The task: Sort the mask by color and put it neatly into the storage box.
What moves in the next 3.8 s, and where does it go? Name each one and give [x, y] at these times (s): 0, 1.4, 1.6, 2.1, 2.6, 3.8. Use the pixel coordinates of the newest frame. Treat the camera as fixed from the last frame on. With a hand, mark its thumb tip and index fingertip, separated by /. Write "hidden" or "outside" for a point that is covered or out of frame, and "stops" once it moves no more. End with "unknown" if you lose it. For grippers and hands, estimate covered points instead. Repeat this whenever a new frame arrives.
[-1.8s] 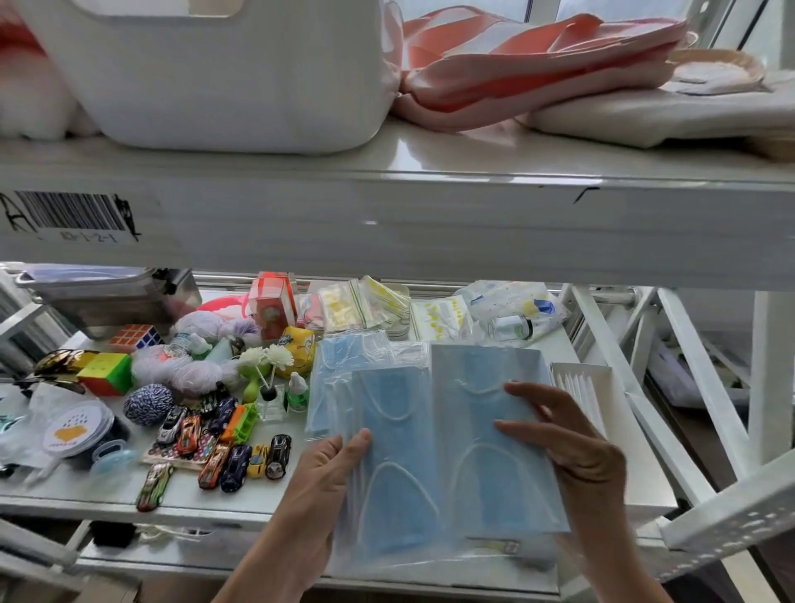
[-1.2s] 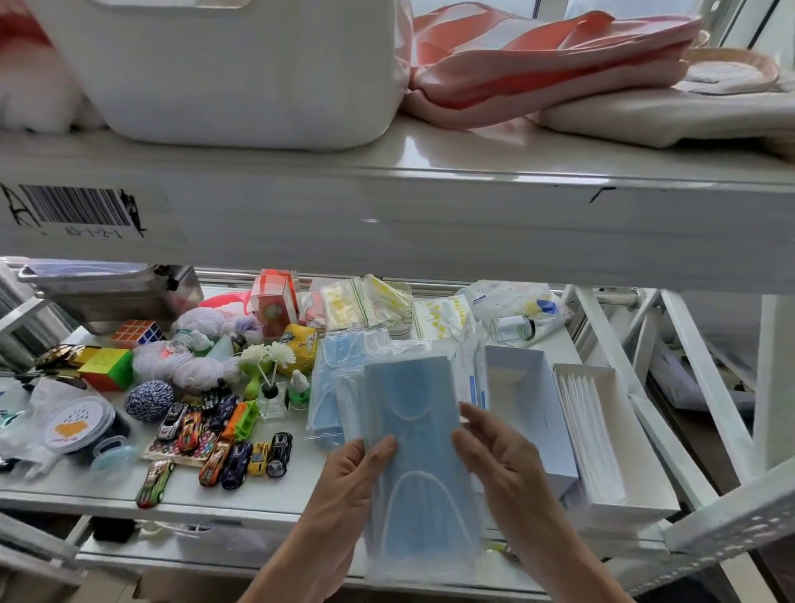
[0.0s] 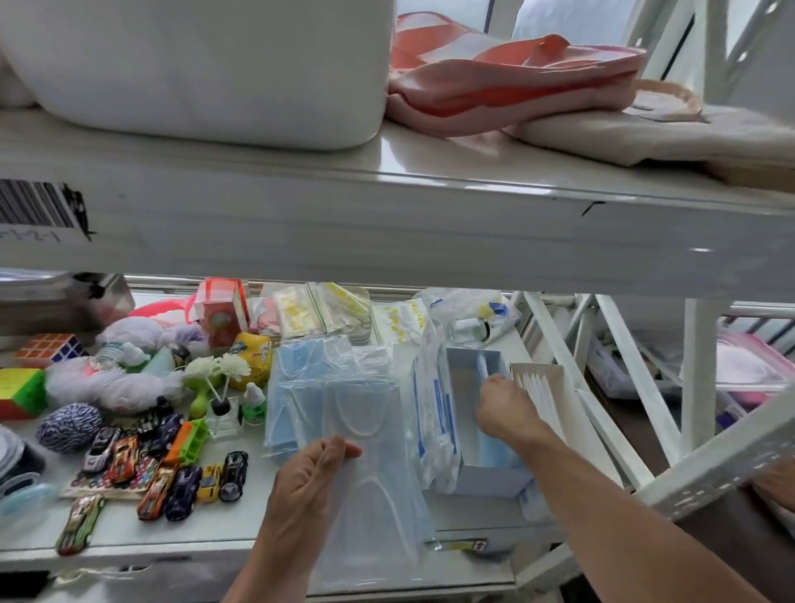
wrapped blue mask: [492, 410] [517, 406] stops
stack of wrapped blue masks: [360, 479] [368, 450] [374, 450] [395, 462] [401, 456] [455, 455]
wrapped white mask: [370, 479] [440, 432] [587, 396] [569, 422] [580, 413] [565, 416]
left hand: [339, 440]/[365, 447] [381, 437]/[381, 425] [358, 438]/[361, 428] [380, 447]/[380, 435] [385, 444]/[385, 430] [425, 429]/[427, 429]
right hand: [493, 409]/[497, 393] [445, 428]/[434, 443] [598, 376]/[623, 414] [587, 405]/[588, 402] [590, 395]/[595, 404] [486, 452]/[472, 439]

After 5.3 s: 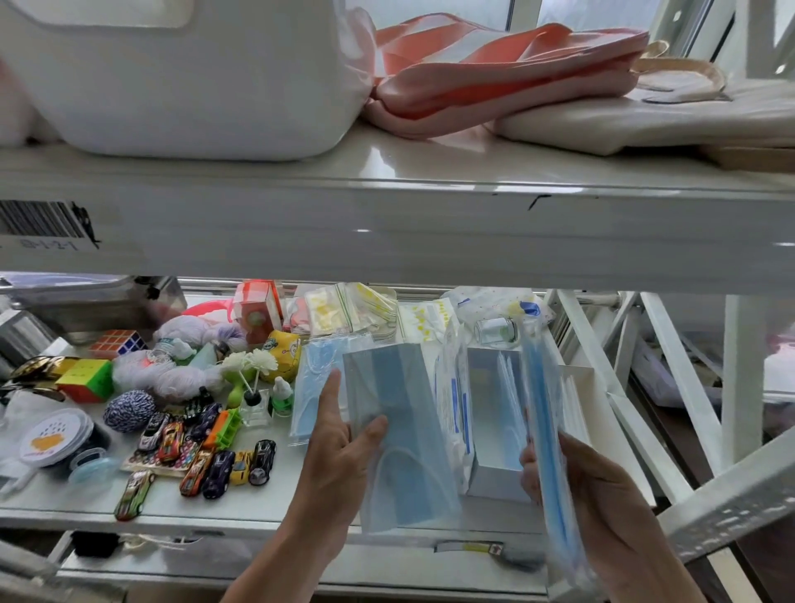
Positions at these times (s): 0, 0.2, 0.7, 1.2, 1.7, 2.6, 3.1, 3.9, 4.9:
stack of wrapped blue masks: [404, 435] [449, 462] [455, 476] [466, 469] [511, 386] [503, 385] [497, 397] stops
bunch of wrapped white masks: hidden [350, 421] [350, 421] [350, 421] [350, 421] [350, 421] [350, 421] [325, 420] [395, 419]
bunch of wrapped blue masks: [317, 385] [317, 385] [317, 385] [317, 385] [317, 385] [317, 385] [317, 385] [329, 382] [328, 436]
left hand: [384, 418]/[344, 364] [402, 423]/[417, 402] [453, 441]/[466, 439] [439, 385]/[446, 362] [486, 485]/[488, 480] [473, 479]/[484, 481] [349, 433]/[305, 423] [333, 403]/[329, 400] [321, 412]/[325, 409]
right hand: [569, 469]/[518, 432] [461, 467]/[440, 451] [441, 460]/[432, 433] [463, 486]/[426, 462] [521, 392]/[528, 382] [509, 408]/[519, 399] [379, 383]/[401, 356] [336, 415]/[342, 404] [417, 403]/[414, 410]

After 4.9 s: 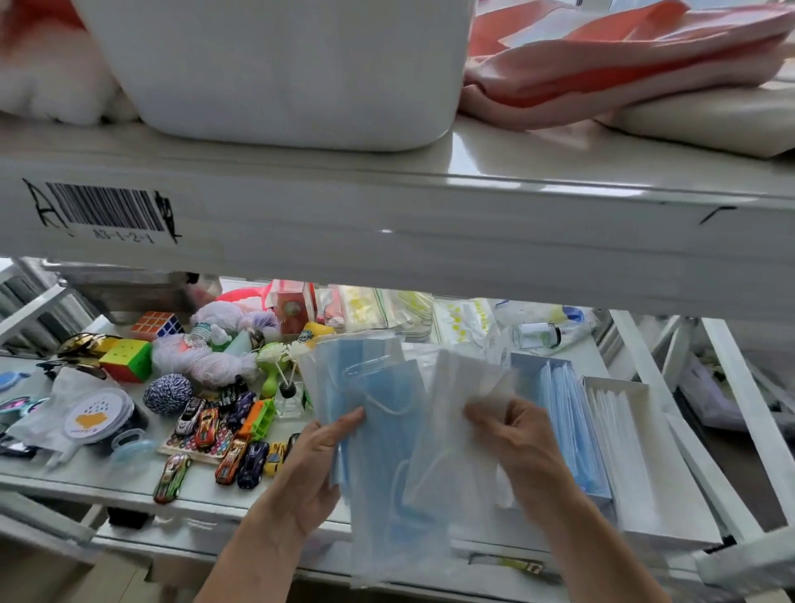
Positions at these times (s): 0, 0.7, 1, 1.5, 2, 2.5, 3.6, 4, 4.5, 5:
bunch of wrapped white masks: [457, 435] hidden hidden hidden hidden [478, 420] hidden hidden [341, 426] [339, 386]
bunch of wrapped blue masks: [375, 441] [410, 437] [419, 437] [414, 444] [409, 444] [377, 426] [412, 441] [420, 437] [443, 425] [401, 459]
left hand: [365, 414]/[366, 409] [392, 406]/[389, 395] [385, 422]/[377, 402] [378, 418]/[370, 400] [380, 415]/[375, 397] [356, 402]/[349, 379] [378, 422]/[380, 401] [396, 423]/[391, 407] [378, 416]/[387, 408] [394, 434]/[413, 421]
right hand: [465, 411]/[461, 418] [433, 423]/[436, 411] [463, 416]/[452, 408] [470, 433]/[456, 428] [464, 433]/[459, 427] [527, 413]/[511, 398] [462, 420]/[455, 410] [470, 420]/[449, 416] [504, 406]/[503, 405] [413, 449]/[423, 440]

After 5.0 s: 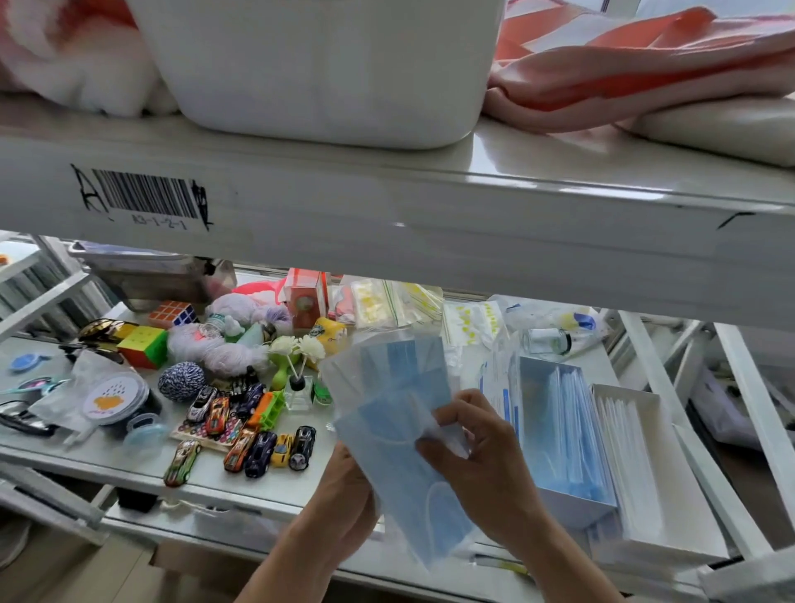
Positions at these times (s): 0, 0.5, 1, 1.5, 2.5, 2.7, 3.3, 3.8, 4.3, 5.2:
bunch of wrapped white masks: [350, 379] [378, 434] [398, 483] [403, 485] [388, 450] [386, 447] [389, 453] [430, 476] [402, 468] [411, 464]
bunch of wrapped blue masks: [407, 454] [447, 457] [470, 359] [458, 373] [577, 422] [563, 425] [552, 448] [557, 421] stops
left hand: [401, 430]/[420, 418] [419, 449]/[422, 423] [410, 459]/[405, 461] [415, 456]/[404, 461] [397, 443]/[390, 443] [396, 443]/[387, 441] [398, 455]/[400, 439] [405, 433]/[431, 442] [389, 443]/[410, 422] [393, 407]/[367, 366]
right hand: [420, 445]/[430, 437] [461, 438]/[433, 414] [502, 353]/[497, 338] [449, 394]/[455, 379] [578, 400]/[585, 396] [557, 393]/[559, 387] [546, 393]/[562, 375] [430, 437]/[433, 419] [525, 420]/[493, 413] [434, 434]/[424, 432]

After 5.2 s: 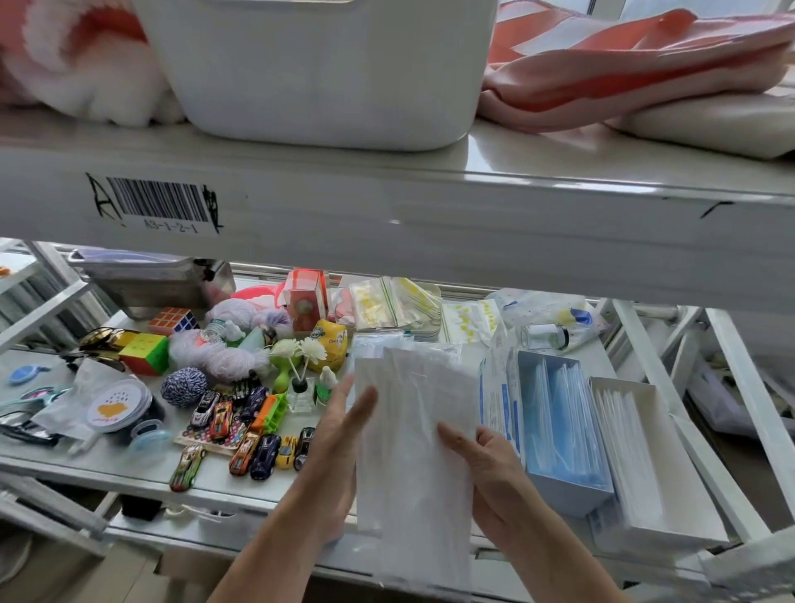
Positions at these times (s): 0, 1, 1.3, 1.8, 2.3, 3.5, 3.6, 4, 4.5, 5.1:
bunch of wrapped white masks: [416, 460] [412, 354] [429, 351] [752, 440] [682, 439] [644, 455] stops
small stack of wrapped blue masks: [370, 348] [370, 348] [370, 348] [370, 348] [370, 348] [370, 348] [370, 348] [373, 373] [382, 393] [370, 397]
small stack of wrapped white masks: hidden hidden hidden [428, 381] [428, 381] [428, 381] [428, 381] [423, 386] [423, 379] [446, 361]
left hand: [397, 403]/[370, 365] [403, 364]/[405, 350] [416, 350]/[427, 337] [671, 505]/[689, 476] [657, 538]/[653, 486] [388, 411]/[374, 389] [381, 411]/[355, 389] [381, 411]/[351, 378] [386, 400]/[375, 394] [365, 410]/[383, 402]
right hand: [437, 430]/[427, 429] [419, 383]/[420, 361] [434, 374]/[441, 361] [759, 434]/[777, 417] [680, 424]/[677, 415] [540, 383]/[551, 356] [452, 383]/[470, 348] [415, 394]/[444, 356] [419, 410]/[435, 385] [451, 396]/[459, 389]

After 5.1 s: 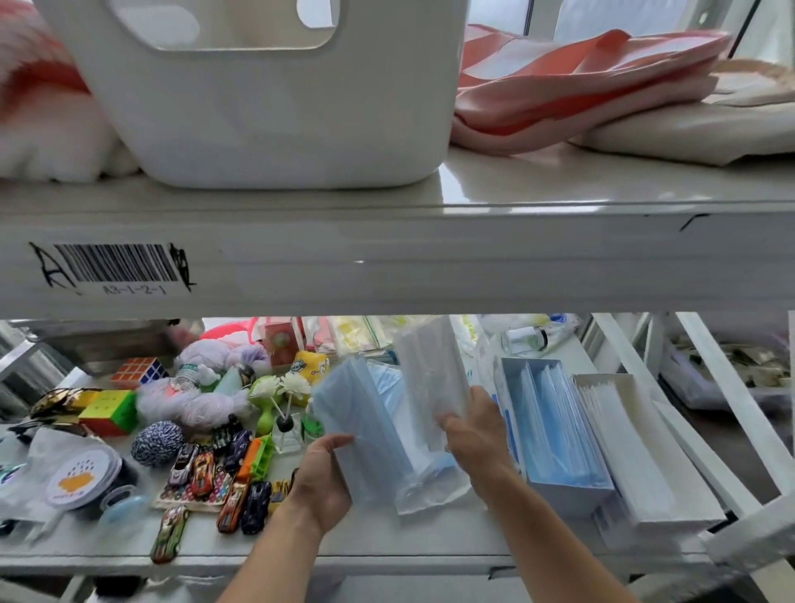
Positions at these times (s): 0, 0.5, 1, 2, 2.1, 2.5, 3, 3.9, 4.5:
small stack of wrapped blue masks: [363, 429] [351, 428] [370, 467] [407, 459] [402, 460] [414, 454] [410, 451] [442, 451] [527, 452]
small stack of wrapped white masks: [435, 379] [419, 436] [449, 485] [681, 429] [685, 408] [699, 433] [650, 426] [632, 442] [672, 435]
left hand: [358, 442]/[375, 430] [337, 427]/[383, 398] [372, 453]/[417, 441] [416, 454]/[468, 447] [412, 455]/[462, 447] [419, 451]/[472, 444] [418, 451]/[470, 443] [444, 447]/[507, 427] [522, 456]/[516, 442]
right hand: [444, 415]/[451, 406] [414, 491]/[412, 464] [440, 510]/[431, 487] [700, 419]/[695, 412] [711, 415]/[703, 400] [717, 432]/[710, 421] [669, 431]/[672, 413] [627, 435]/[632, 454] [559, 438]/[556, 434]

